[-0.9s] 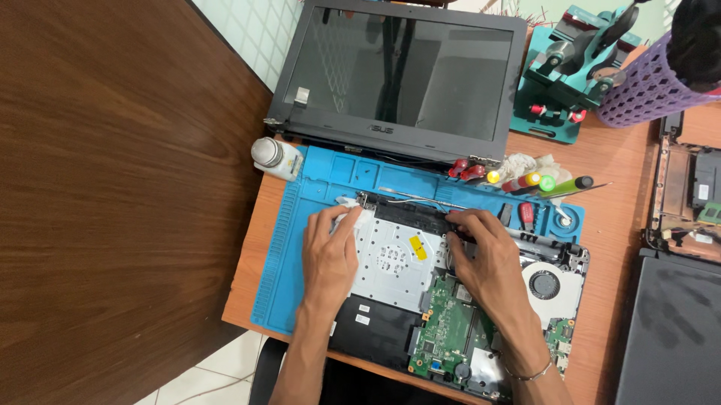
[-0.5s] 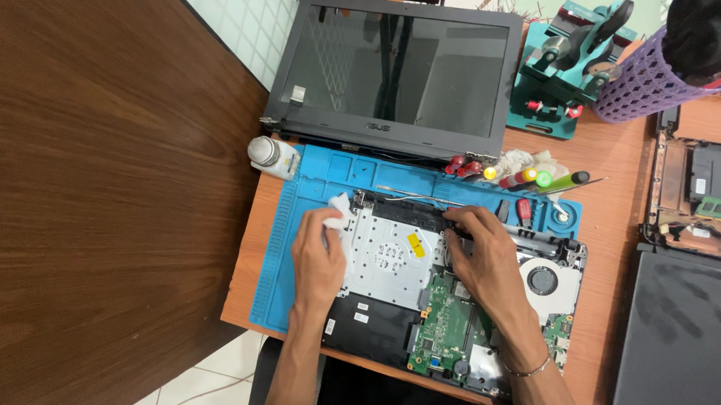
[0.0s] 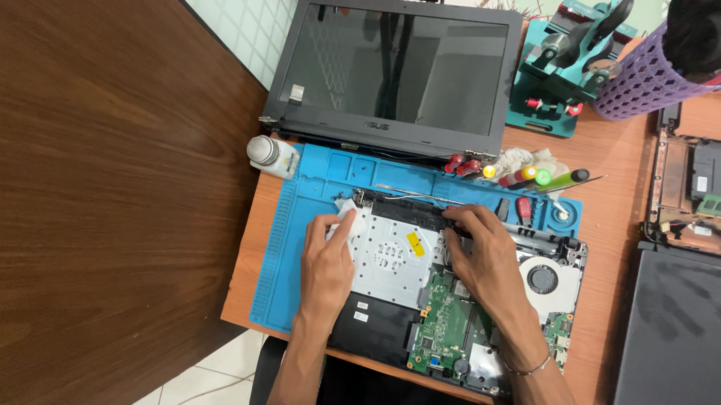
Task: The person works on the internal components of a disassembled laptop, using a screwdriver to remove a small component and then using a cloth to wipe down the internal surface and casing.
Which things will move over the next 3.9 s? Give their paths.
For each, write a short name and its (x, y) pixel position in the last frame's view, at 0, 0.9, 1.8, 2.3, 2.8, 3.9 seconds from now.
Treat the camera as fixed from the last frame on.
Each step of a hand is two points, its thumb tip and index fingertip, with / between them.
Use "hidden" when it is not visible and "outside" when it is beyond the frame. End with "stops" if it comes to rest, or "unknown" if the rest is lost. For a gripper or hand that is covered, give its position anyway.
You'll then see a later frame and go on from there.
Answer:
white wiping cloth: (349, 217) (343, 222) (342, 226) (333, 275) (337, 268) (372, 328)
left hand: (344, 238)/(353, 212) (339, 251)/(352, 217) (339, 267)/(348, 219) (320, 296)/(337, 261) (327, 285)/(342, 250) (376, 346)/(398, 323)
right hand: (446, 233)/(446, 216) (448, 236)/(447, 217) (446, 239)/(447, 220) (445, 240)/(446, 221) (444, 248)/(444, 225) (442, 293)/(451, 250)

